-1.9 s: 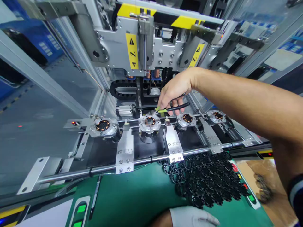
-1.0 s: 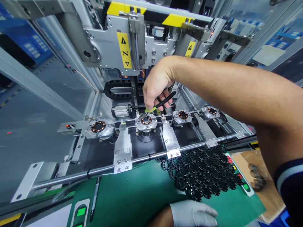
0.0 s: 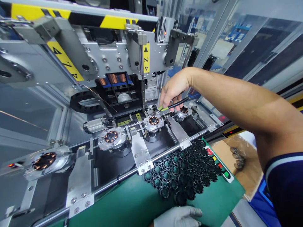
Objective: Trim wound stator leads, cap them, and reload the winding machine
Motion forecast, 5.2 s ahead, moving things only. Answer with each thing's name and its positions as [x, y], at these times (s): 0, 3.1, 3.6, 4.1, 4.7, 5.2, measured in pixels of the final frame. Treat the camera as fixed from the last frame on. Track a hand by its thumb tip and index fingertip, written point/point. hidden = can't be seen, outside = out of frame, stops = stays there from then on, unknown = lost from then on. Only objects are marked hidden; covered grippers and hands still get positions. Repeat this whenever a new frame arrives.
wire cutters with black and green handles: [169, 107] [196, 92] [195, 94] [190, 99] [152, 217] outside
right hand: [159, 110]/[162, 111] [190, 89]/[199, 94] [190, 95]/[201, 94] [188, 102]/[187, 103] outside/[151, 211] outside/[164, 221]

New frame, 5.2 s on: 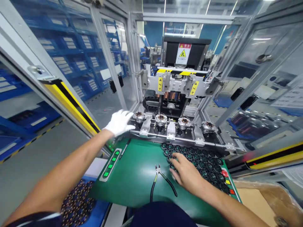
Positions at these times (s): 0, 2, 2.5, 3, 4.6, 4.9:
copper-wound stator: [139, 115] [146, 175] [140, 172] stops
copper-wound stator: [161, 117] [137, 120] [134, 168] [134, 168] [125, 189] [134, 187]
copper-wound stator: [185, 121] [185, 121] [185, 121] [184, 120] [141, 183] [146, 183]
copper-wound stator: [209, 125] [209, 125] [206, 129] [204, 125] [148, 172] [148, 172]
black unwound stator core: hidden hidden hidden hidden [173, 168] [173, 161]
left hand: [134, 127]/[132, 115] [137, 127]/[135, 127] [150, 155]/[147, 150] [182, 128]/[181, 122] [123, 193]/[124, 196] [128, 179]/[127, 170]
right hand: [172, 169]/[168, 163] [148, 179]/[147, 179] [202, 137]/[201, 132] [209, 133]/[207, 128] [141, 189]/[141, 187] [172, 171]/[170, 168]

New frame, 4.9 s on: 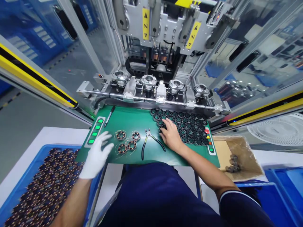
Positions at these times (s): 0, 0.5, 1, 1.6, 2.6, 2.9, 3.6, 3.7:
black unwound stator core: [162, 125] [148, 128] [119, 63] [119, 72] stops
black unwound stator core: hidden hidden hidden hidden [167, 135] [171, 136] [149, 68] [149, 70]
left hand: [114, 143]/[113, 136] [125, 140]/[121, 131] [118, 144]/[112, 138] [119, 144]/[113, 138] stops
right hand: [160, 133]/[158, 131] [150, 130]/[148, 131] [118, 67]/[118, 67] [119, 74]/[119, 75] [145, 106]/[140, 99] [168, 141]/[169, 139] [148, 75]/[146, 75] [148, 77]/[146, 77]

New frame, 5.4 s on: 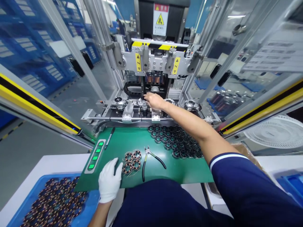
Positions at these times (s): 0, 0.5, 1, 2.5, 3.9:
black unwound stator core: hidden hidden hidden [164, 108] [169, 102]

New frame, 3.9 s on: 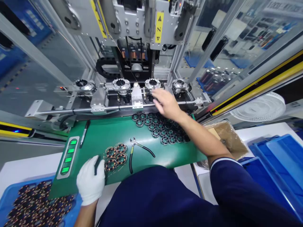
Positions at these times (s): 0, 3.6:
left hand: [103, 162]/[98, 156] [114, 167]/[99, 159]

